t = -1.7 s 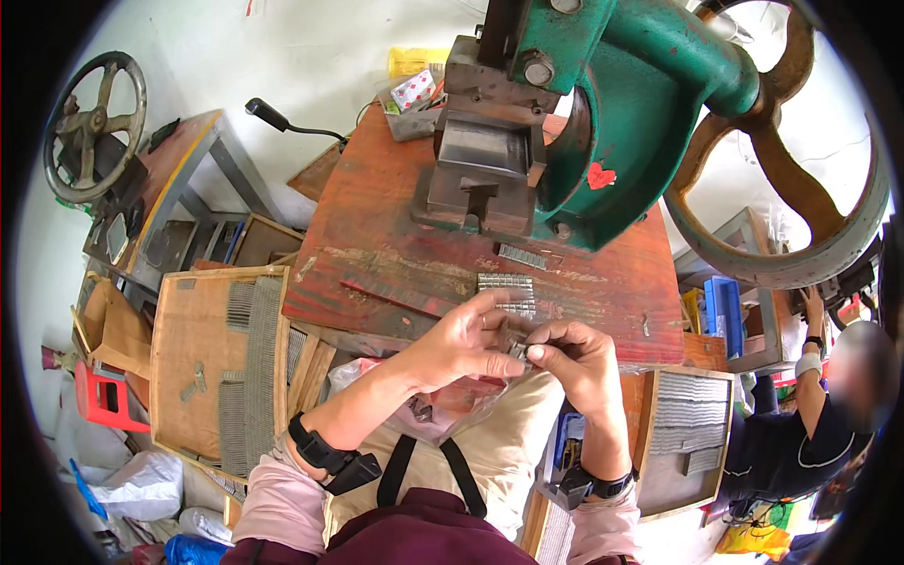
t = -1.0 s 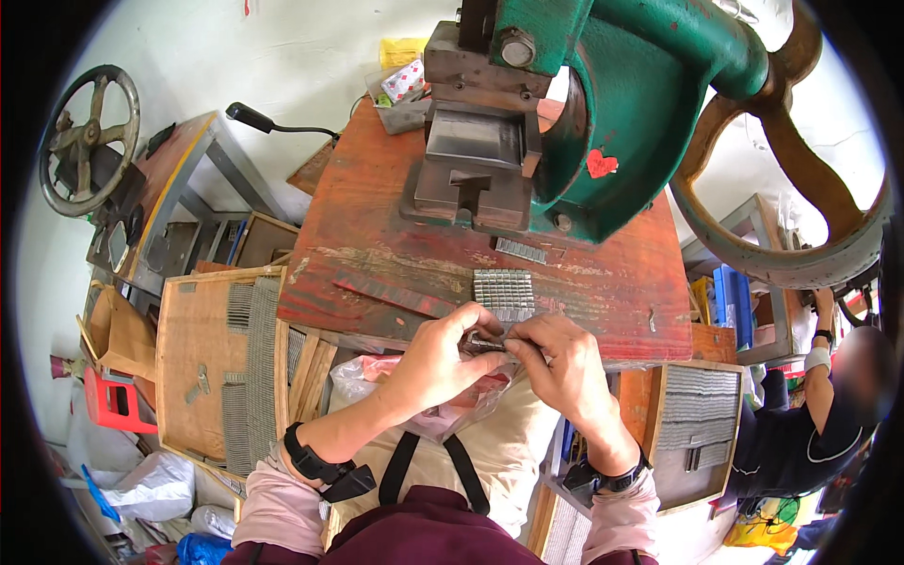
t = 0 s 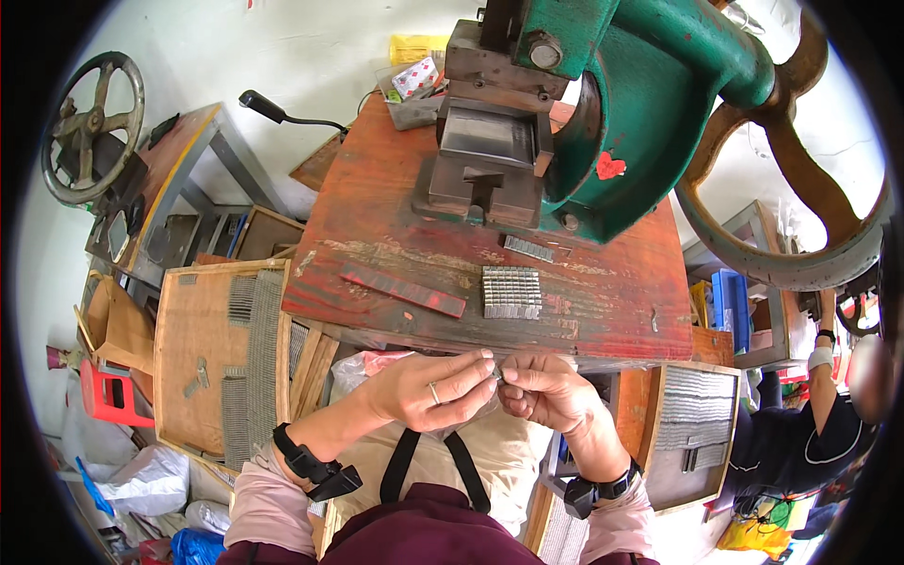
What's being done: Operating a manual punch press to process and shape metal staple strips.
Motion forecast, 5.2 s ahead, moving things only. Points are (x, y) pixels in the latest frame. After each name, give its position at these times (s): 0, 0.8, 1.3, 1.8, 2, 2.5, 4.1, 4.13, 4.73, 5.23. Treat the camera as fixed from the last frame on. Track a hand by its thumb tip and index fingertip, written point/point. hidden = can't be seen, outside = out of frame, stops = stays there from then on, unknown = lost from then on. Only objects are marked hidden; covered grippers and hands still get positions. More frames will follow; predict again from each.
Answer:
small bunch of metal staple strips: (499, 373) (469, 348) (472, 353) (468, 357) (477, 365) (476, 369) hidden hidden hidden hidden
left hand: (475, 385)/(487, 382) (478, 351)/(482, 339) (483, 357)/(484, 345) (486, 368)/(483, 349) (483, 375)/(482, 355) (484, 379)/(486, 359) (499, 316)/(513, 254) (501, 320)/(516, 258) (510, 334)/(530, 280) (512, 333)/(524, 280)
right hand: (511, 365)/(511, 378) (504, 365)/(501, 363) (505, 367)/(504, 368) (509, 361)/(506, 359) (524, 348)/(521, 352) (495, 354)/(508, 351) (533, 321)/(556, 265) (530, 324)/(551, 264) (608, 300)/(592, 263) (610, 288)/(571, 264)

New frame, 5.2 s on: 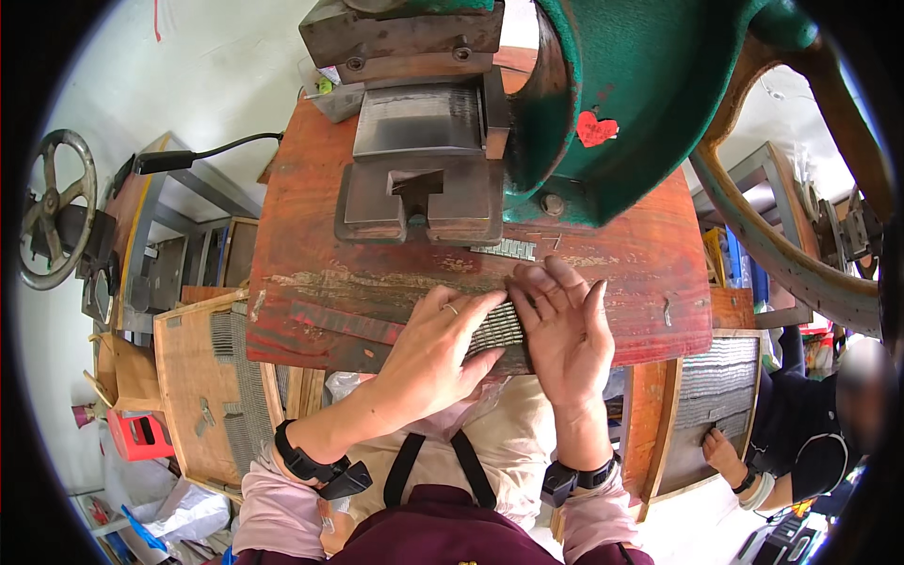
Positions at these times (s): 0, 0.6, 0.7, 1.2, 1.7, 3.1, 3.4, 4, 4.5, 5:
stack of metal staple strips: (494, 328) (487, 332) (487, 331) (424, 218) (409, 101) (417, 92) stops
flat red metal bar: (356, 325) (356, 325) (356, 325) (356, 325) (356, 325) (398, 117) (396, 116) (404, 125) (381, 126) (393, 127)
large spoked press handwheel: (799, 34) (799, 34) (799, 34) (799, 34) (799, 34) (799, 34) (799, 34) (799, 34) (805, 54) (811, 53)
left hand: (494, 352)/(499, 291) (470, 358)/(475, 286) (467, 356)/(473, 290) (416, 250)/(318, 157) (380, 116)/(337, 49) (398, 132)/(369, 93) (402, 130)/(372, 87) (412, 127)/(384, 85) (410, 122)/(286, 133) (408, 124)/(306, 135)
right hand: (610, 288)/(558, 261) (505, 352)/(509, 275) (507, 352)/(511, 278) (459, 256)/(533, 129) (454, 107)/(513, 59) (413, 119)/(468, 74) (417, 120)/(467, 75) (743, 179)/(780, 109) unknown

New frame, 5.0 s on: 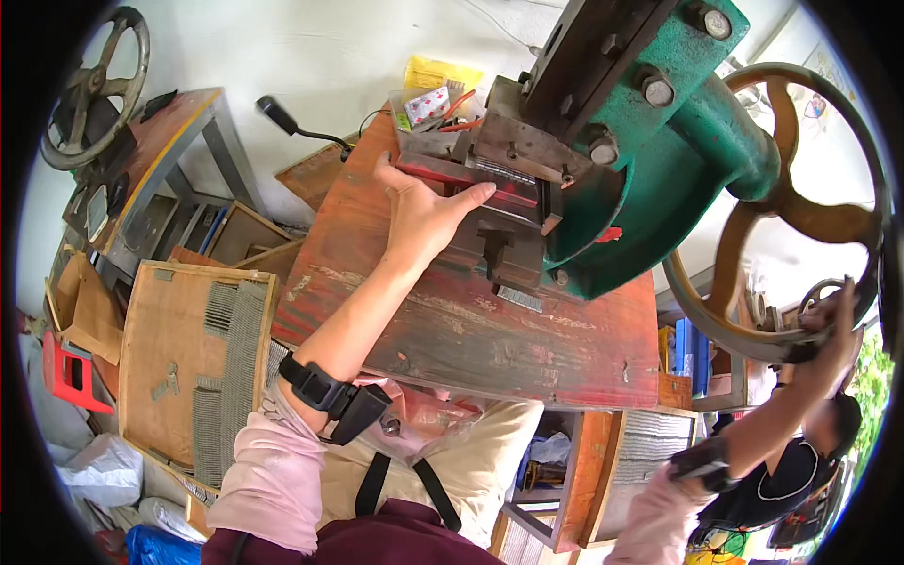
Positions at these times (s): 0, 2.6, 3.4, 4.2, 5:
stack of metal staple strips: (503, 171) (390, 346) (391, 432) hidden hidden
flat red metal bar: (473, 185) (417, 294) stops
left hand: (487, 188)/(390, 159) (362, 305)/(409, 313) (400, 421)/(402, 426) (219, 336)/(227, 311) (225, 339)/(221, 314)
right hand: (836, 297)/(827, 298) (778, 269)/(790, 249) (531, 330)/(547, 311) (543, 332)/(551, 322) (546, 329)/(551, 322)

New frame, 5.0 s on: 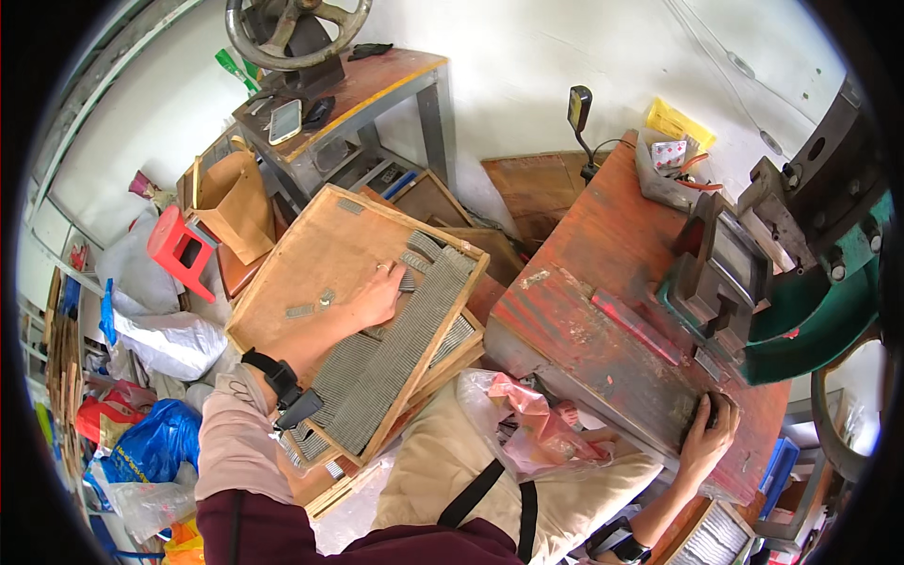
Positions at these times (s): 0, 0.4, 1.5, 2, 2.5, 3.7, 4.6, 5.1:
stack of metal staple strips: (405, 275) (410, 270) (691, 396) (688, 394) (692, 398) (674, 394) (734, 246) (729, 246)
left hand: (396, 292)/(403, 267) (402, 284)/(408, 263) (637, 416)/(680, 372) (640, 414)/(676, 373) (642, 415)/(671, 378) (629, 406)/(669, 355) (721, 242)/(729, 158) (610, 343)/(633, 312)
right hand: (709, 399)/(713, 395) (705, 400)/(711, 394) (654, 424)/(697, 376) (649, 426)/(697, 374) (724, 418)/(709, 374) (647, 417)/(696, 367) (737, 260)/(775, 249) (740, 265)/(774, 251)

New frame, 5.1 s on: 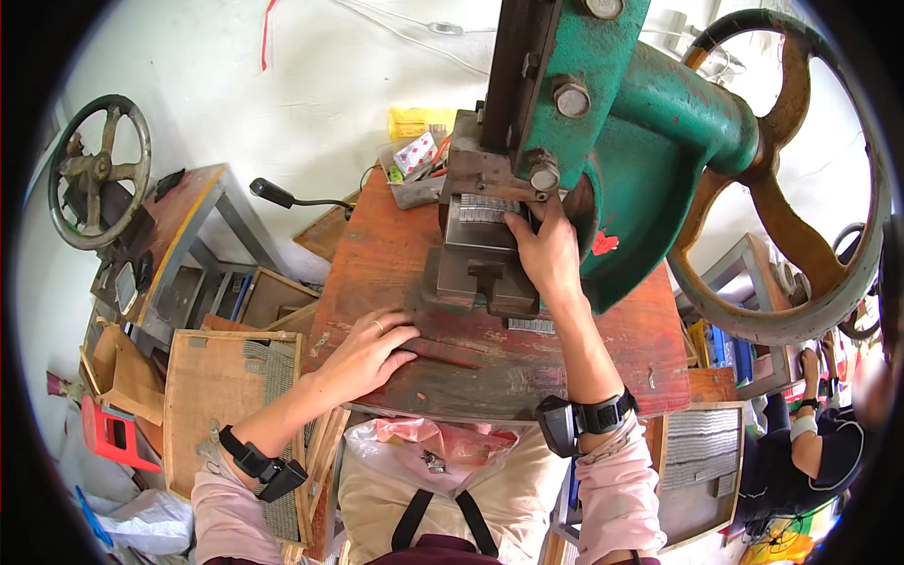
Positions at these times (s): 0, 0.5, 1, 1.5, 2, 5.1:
stack of metal staple strips: (487, 209) (487, 204) (484, 204) (485, 202) (491, 201) (400, 391)
flat red metal bar: (424, 349) (468, 224) (471, 220) (471, 219) (460, 219) (438, 346)
left hand: (416, 360)/(420, 324) (467, 234)/(440, 211) (465, 232)/(444, 194) (470, 232)/(447, 191) (481, 228)/(385, 209) (365, 342)/(416, 361)
right hand: (511, 218)/(550, 180) (520, 218)/(544, 190) (484, 228)/(526, 192) (480, 230)/(521, 192) unknown

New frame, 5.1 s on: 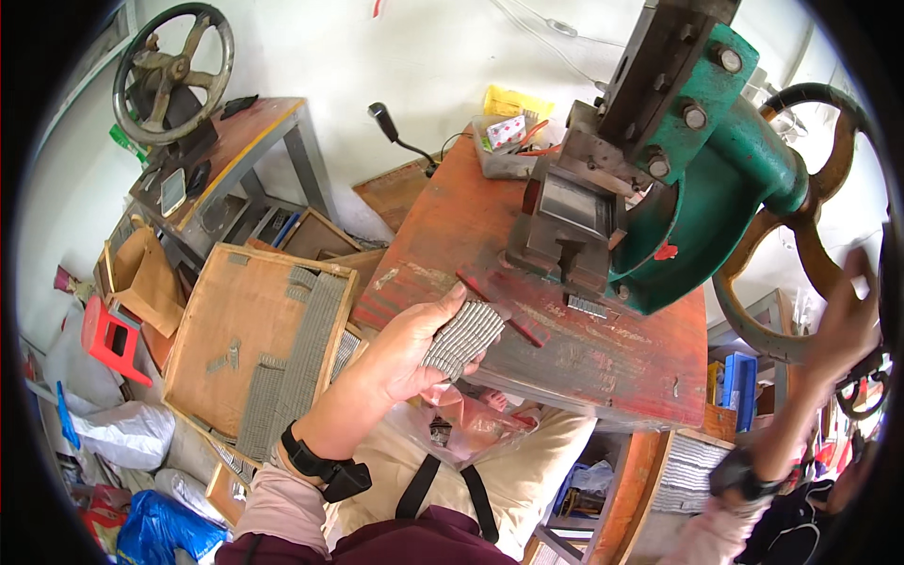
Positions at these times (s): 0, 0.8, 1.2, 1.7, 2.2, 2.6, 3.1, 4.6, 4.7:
stack of metal staple strips: (463, 338) (435, 432) (424, 426) (278, 361) hidden hidden hidden hidden hidden
stack of metal staple strips: hidden hidden hidden hidden hidden (286, 379) (276, 354) (568, 358) (569, 357)
left hand: (446, 281)/(488, 311) (428, 405)/(447, 409) (408, 412)/(417, 409) (275, 364)/(279, 349) (276, 377)/(283, 368) (274, 389)/(293, 365) (277, 375)/(287, 341) (551, 374)/(572, 337) (551, 374)/(574, 337)

